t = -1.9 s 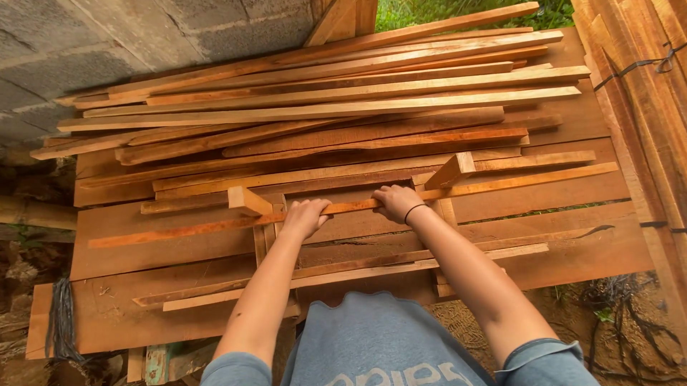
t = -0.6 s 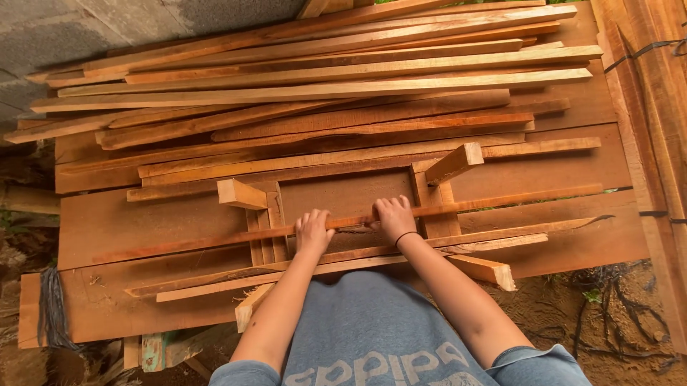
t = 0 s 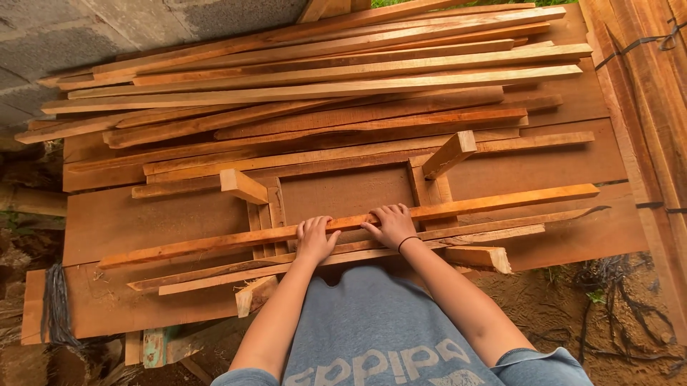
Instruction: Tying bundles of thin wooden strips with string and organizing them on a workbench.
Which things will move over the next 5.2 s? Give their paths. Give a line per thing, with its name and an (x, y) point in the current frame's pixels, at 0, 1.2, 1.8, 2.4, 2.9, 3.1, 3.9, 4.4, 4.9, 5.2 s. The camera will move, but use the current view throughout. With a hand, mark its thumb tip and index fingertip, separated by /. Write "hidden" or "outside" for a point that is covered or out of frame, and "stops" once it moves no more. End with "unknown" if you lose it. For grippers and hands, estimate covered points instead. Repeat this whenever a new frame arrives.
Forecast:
orange wooden strip: (352, 223) (355, 237) stops
reddish-brown wooden strip: (306, 135) (306, 135) (321, 133) (322, 138) (341, 187) (339, 184) (332, 200) (333, 211) (329, 213) (329, 215)
left hand: (338, 232)/(330, 219) (337, 218)/(331, 215) (297, 158)/(298, 148) (291, 159)/(292, 135) (313, 200)/(312, 182) (315, 197)/(317, 183) (323, 213)/(321, 203) (328, 216)/(321, 209) (329, 214)/(322, 214) (330, 218)/(322, 215)
right hand: (363, 224)/(372, 213) (364, 211)/(371, 202) (370, 143)/(369, 135) (383, 143)/(388, 122) (383, 189)/(392, 167) (378, 184)/(383, 168) (367, 203)/(376, 196) (364, 208)/(372, 200) (363, 207)/(374, 208) (364, 211)/(375, 208)

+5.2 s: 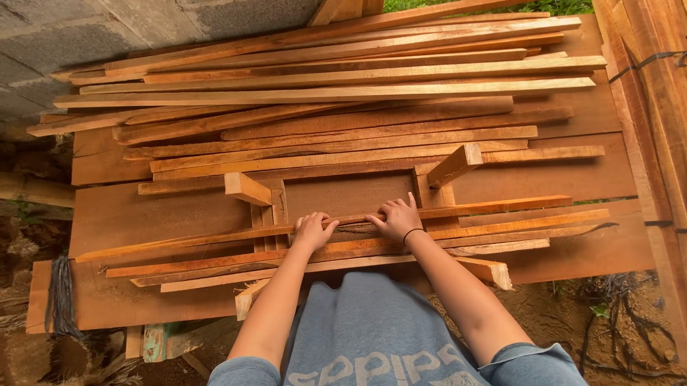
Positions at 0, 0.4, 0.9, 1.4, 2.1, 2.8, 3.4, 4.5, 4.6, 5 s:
reddish-brown wooden strip: (335, 222) (338, 231) (335, 237) (339, 228) stops
long pale wooden strip: (324, 95) (324, 95) (324, 95) (324, 95) (339, 91) (326, 115) (352, 127) (349, 188) (349, 191) (352, 195)
left hand: (335, 224)/(327, 220) (335, 234)/(328, 224) (340, 236)/(329, 231) (331, 203)/(327, 204) (311, 115)/(306, 95) (300, 138)/(300, 123) (311, 148)/(311, 128) (325, 196)/(326, 186) (326, 202)/(328, 190) (327, 210)/(328, 197)
right hand: (369, 218)/(381, 215) (372, 233)/(380, 220) (370, 246)/(381, 225) (366, 198)/(375, 195) (380, 93)/(378, 89) (374, 124)/(375, 106) (374, 140)/(392, 114) (378, 196)/(380, 184) (377, 199)/(379, 189) (372, 206)/(372, 191)

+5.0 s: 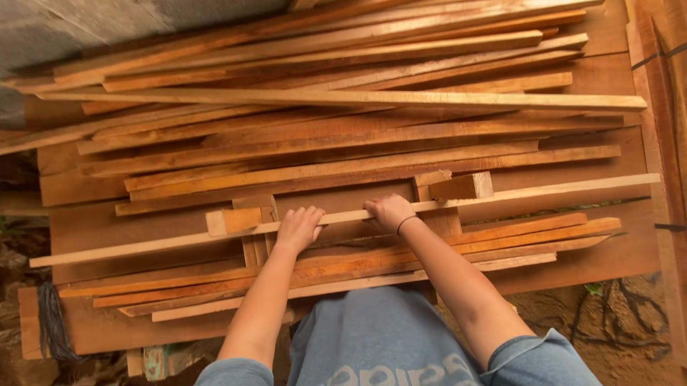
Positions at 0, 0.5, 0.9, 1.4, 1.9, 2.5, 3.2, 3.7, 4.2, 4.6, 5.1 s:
long pale wooden strip: (346, 217) (347, 224) (347, 231) (345, 233) (346, 235) (346, 244) (350, 267) (349, 270) (348, 277) (352, 281) (355, 272)
left hand: (320, 228)/(321, 214) (330, 226)/(324, 214) (331, 238)/(319, 229) (327, 226)/(320, 228) (328, 242)/(321, 227) (326, 243)/(325, 231) (334, 269)/(328, 251) (330, 274)/(325, 257) (326, 280)/(328, 268) (337, 275)/(328, 262) (320, 238)/(311, 241)
right hand: (367, 221)/(367, 205) (363, 221)/(367, 214) (362, 232)/(373, 219) (361, 225)/(371, 225) (363, 237)/(370, 215) (363, 241)/(368, 231) (363, 267)/(374, 256) (370, 273)/(367, 256) (375, 277)/(370, 267) (363, 285)/(368, 265) (374, 243)/(391, 237)

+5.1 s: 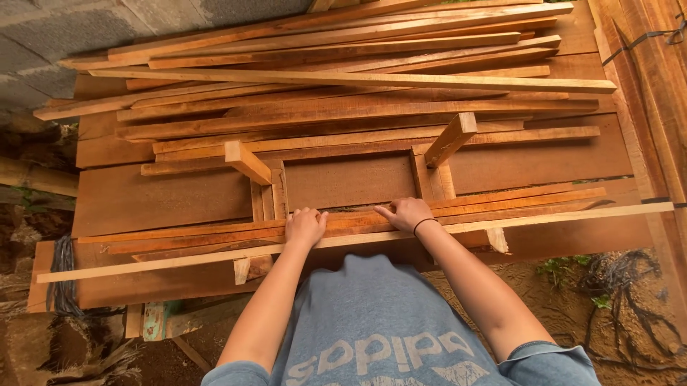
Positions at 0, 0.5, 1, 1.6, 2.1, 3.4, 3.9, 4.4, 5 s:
long pale wooden strip: (353, 78) (353, 78) (341, 76) (353, 72) (356, 116) (353, 174) (348, 185) (348, 190) (347, 199)
left hand: (326, 214)/(317, 220) (322, 196)/(317, 201) (315, 100)/(305, 84) (302, 97)/(302, 83) (318, 129)/(316, 112) (330, 189)/(327, 182) (336, 195)/(328, 189) (337, 192)/(330, 193) (330, 202)/(330, 201)
right hand: (376, 209)/(392, 210) (373, 180)/(383, 178) (373, 104)/(381, 83) (376, 90)/(377, 79) (394, 130)/(401, 113) (380, 187)/(382, 176) (369, 190)/(374, 179) (367, 188)/(376, 187) (373, 197)/(380, 193)

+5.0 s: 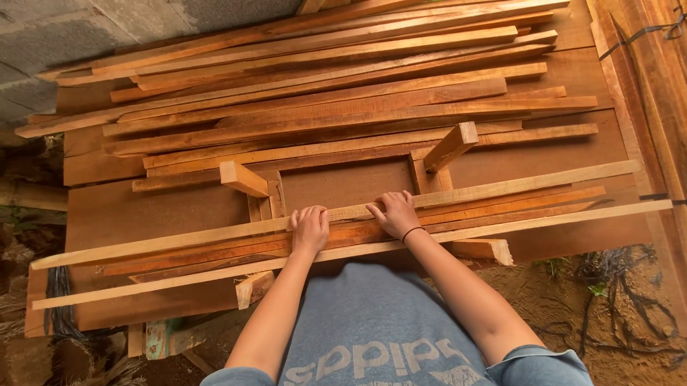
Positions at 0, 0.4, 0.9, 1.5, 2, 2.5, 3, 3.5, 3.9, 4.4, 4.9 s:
long pale wooden strip: (343, 213) (343, 220) (345, 228) (348, 246) stops
left hand: (325, 213)/(325, 211) (327, 222)/(324, 215) (331, 227)/(328, 223) (336, 244)/(328, 242) (341, 242)/(333, 242) (344, 247)/(331, 243) (341, 242)/(332, 244) (337, 220)/(330, 235) (333, 148)/(315, 132) (307, 148)/(305, 134) (282, 132)/(283, 103)
right hand: (369, 207)/(377, 202) (370, 215)/(374, 211) (369, 222)/(374, 213) (369, 259)/(380, 234) (369, 238)/(375, 234) (366, 247)/(375, 235) (367, 241)/(373, 236) (370, 213)/(373, 211) (371, 148)/(383, 127) (385, 141)/(387, 122) (406, 117)/(409, 90)

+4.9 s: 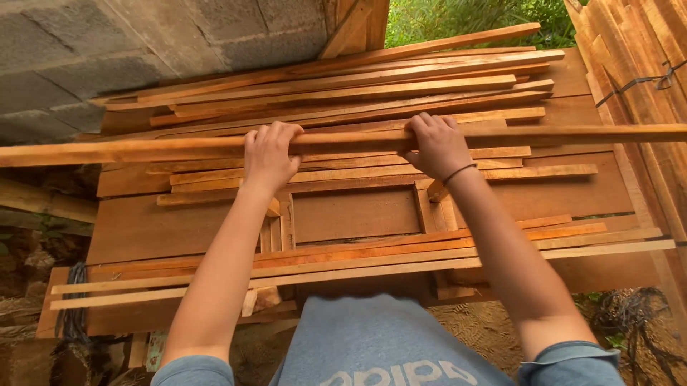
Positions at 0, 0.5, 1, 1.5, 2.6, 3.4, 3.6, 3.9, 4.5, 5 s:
brown tapered wooden strip: (352, 140) (350, 201) (347, 211) (346, 214) (347, 235) (347, 258) (347, 259) (346, 257) (350, 257) (349, 250)
left hand: (295, 160)/(298, 134) (306, 217)/(310, 202) (309, 222)/(313, 218) (320, 229)/(316, 216) (326, 239)/(317, 231) (330, 258)/(320, 258) (332, 263)/(323, 259) (326, 248)/(318, 244) (332, 262)/(327, 253) (334, 254)/(328, 244)
right hand: (407, 154)/(411, 130) (393, 206)/(392, 192) (379, 221)/(379, 210) (368, 216)/(376, 212) (371, 234)/(376, 226) (369, 260)/(385, 253) (366, 264)/(378, 254) (366, 245)/(378, 234) (372, 261)/(375, 250) (367, 252)/(375, 238)

